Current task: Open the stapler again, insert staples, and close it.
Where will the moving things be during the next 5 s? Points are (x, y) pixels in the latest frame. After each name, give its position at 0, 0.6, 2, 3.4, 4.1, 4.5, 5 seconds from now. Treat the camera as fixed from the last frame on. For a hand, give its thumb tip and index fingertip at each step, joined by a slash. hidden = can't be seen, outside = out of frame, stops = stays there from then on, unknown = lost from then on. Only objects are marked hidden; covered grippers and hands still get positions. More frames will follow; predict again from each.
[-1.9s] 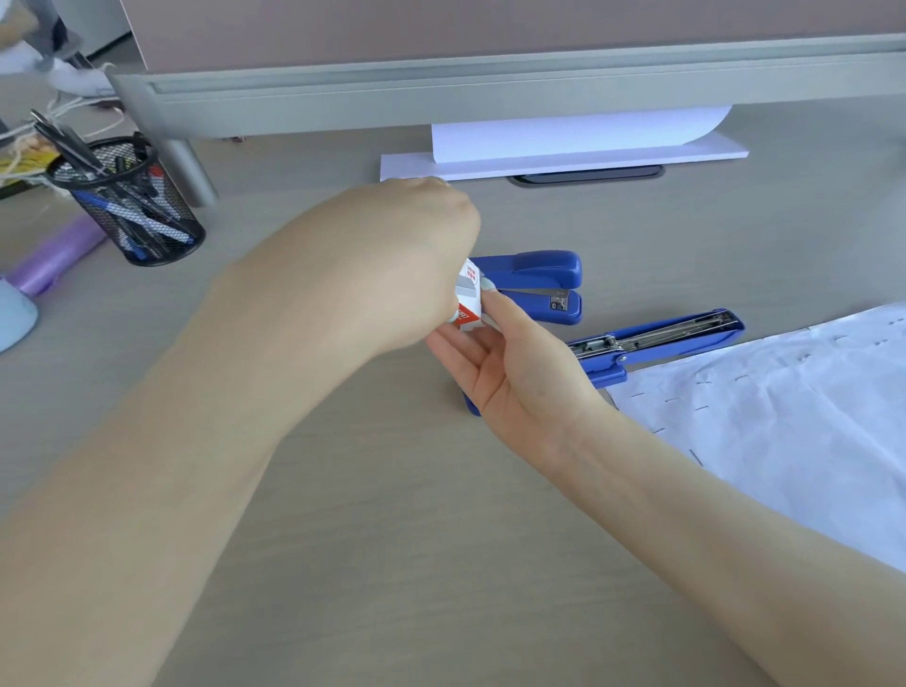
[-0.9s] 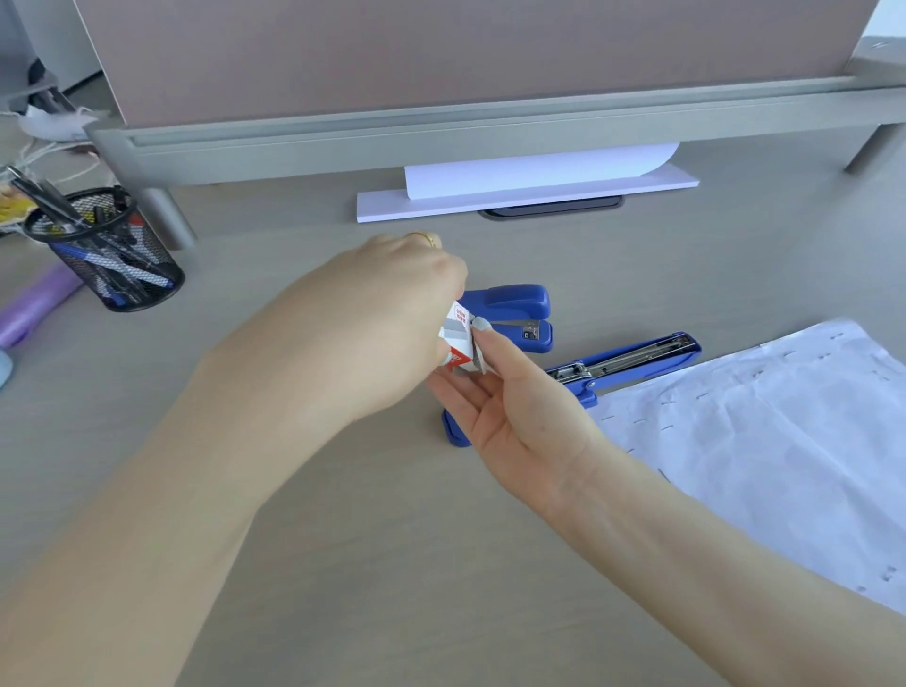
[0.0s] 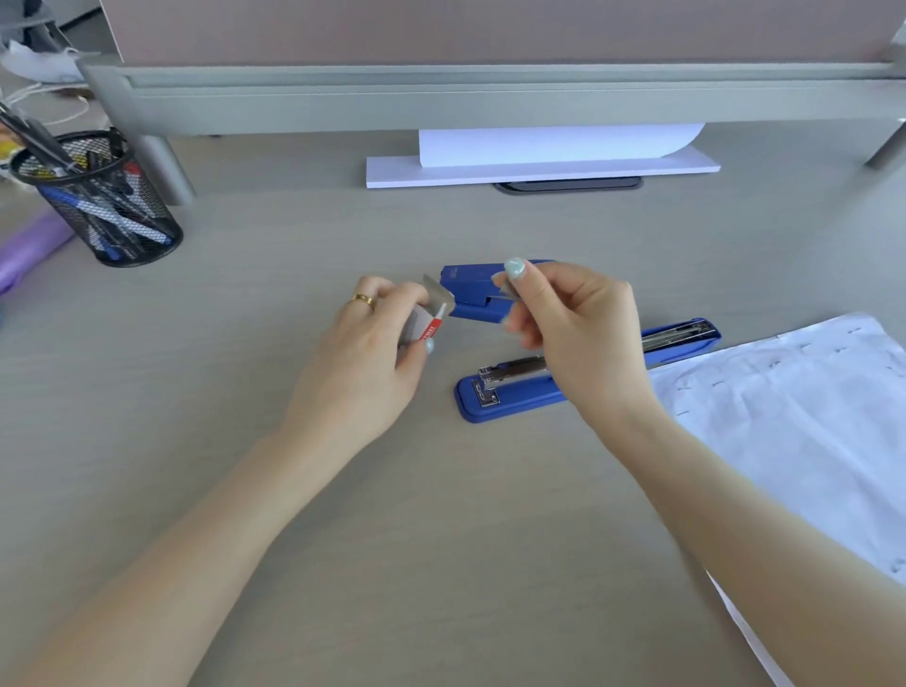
red and white staple box: (422, 320) (393, 320) (392, 326) (346, 351) stops
blue stapler: (538, 384) (538, 384) (538, 384) (542, 386) (546, 388) (564, 373) (571, 373)
strip of staples: (508, 288) (541, 328) hidden (534, 379) (543, 378) (535, 391) (535, 391)
left hand: (421, 330)/(428, 300) (407, 319)/(397, 290) (426, 328)/(412, 303) (507, 388)/(492, 343) (495, 386)/(511, 372) (495, 383)/(495, 378) (488, 375)/(477, 381)
right hand: (514, 260)/(495, 288) (501, 308)/(487, 303) (392, 295)/(403, 318) (532, 358)/(513, 351) (545, 345)/(531, 346) (688, 318)/(687, 319) (680, 250)/(704, 247)

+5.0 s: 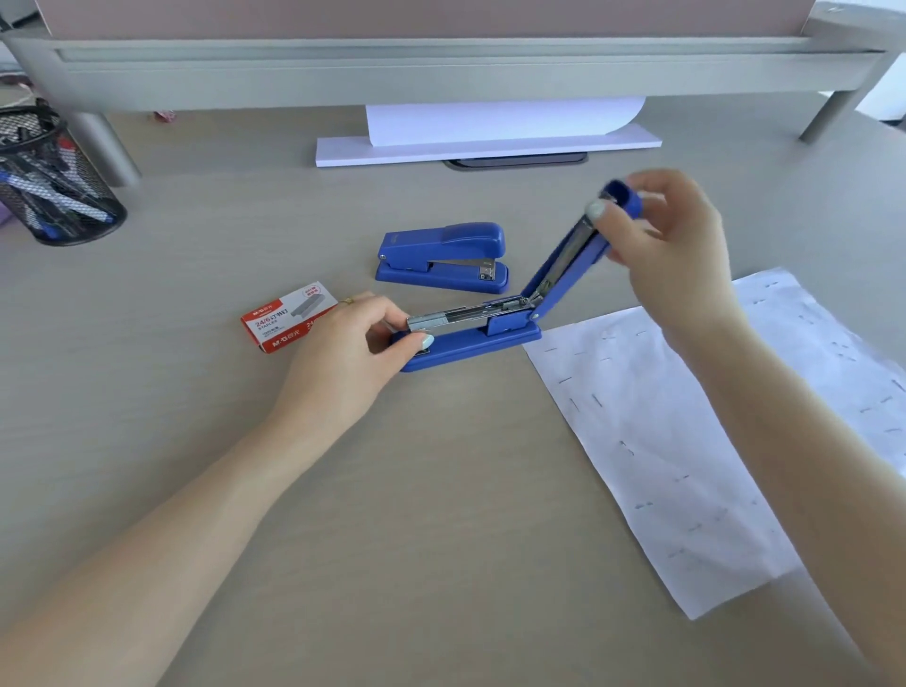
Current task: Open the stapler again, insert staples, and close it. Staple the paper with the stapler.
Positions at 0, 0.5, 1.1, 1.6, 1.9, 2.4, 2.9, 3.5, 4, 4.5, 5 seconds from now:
blue stapler: (498, 322) (446, 328) (439, 335) (471, 354) (482, 365) (477, 334) (474, 323) (462, 320) (473, 319) (452, 324) (463, 317)
stapled white paper sheet: (701, 418) (701, 418) (701, 418) (701, 418) (734, 426) (745, 458) (693, 442) (632, 404) stops
left hand: (425, 331)/(415, 337) (423, 347)/(420, 332) (413, 296)/(405, 318) (394, 313)/(423, 297) (412, 367)/(495, 346) (495, 332)/(469, 323) (500, 289)/(481, 298) (449, 263)/(463, 261) (453, 234)/(456, 239) (476, 263)/(482, 268) (458, 230)/(476, 234)
right hand: (593, 199)/(613, 194) (420, 293)/(405, 284) (433, 266)/(426, 293) (579, 311)/(540, 300) (580, 349)/(581, 329) (604, 322)/(638, 336) (556, 296)/(568, 316) (515, 268)/(513, 283) (506, 257)/(476, 262) (523, 284)/(507, 290) (534, 244)/(517, 257)

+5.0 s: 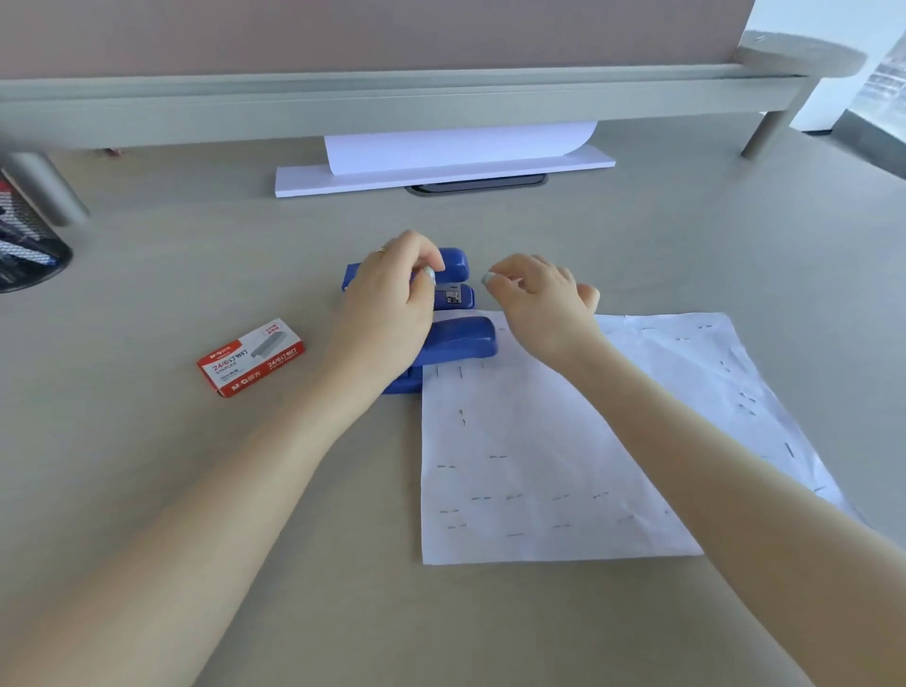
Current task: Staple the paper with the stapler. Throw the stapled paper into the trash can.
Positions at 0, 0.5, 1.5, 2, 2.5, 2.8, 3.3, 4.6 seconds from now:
blue stapler: (429, 348) (419, 348) (450, 358) (450, 358) (450, 358) (450, 358) (450, 358) hidden
stapled white paper sheet: (602, 432) (635, 449) (726, 330) (682, 308) (647, 290) (637, 270) (664, 194) outside
left hand: (418, 263)/(437, 265) (435, 342)/(440, 317) (585, 235)/(605, 260) (620, 264)/(594, 191) (566, 220)/(570, 207) (561, 208)/(564, 200) (585, 173)/(598, 166) outside
right hand: (495, 271)/(480, 283) (503, 326)/(515, 336) (544, 334)/(569, 234) unknown

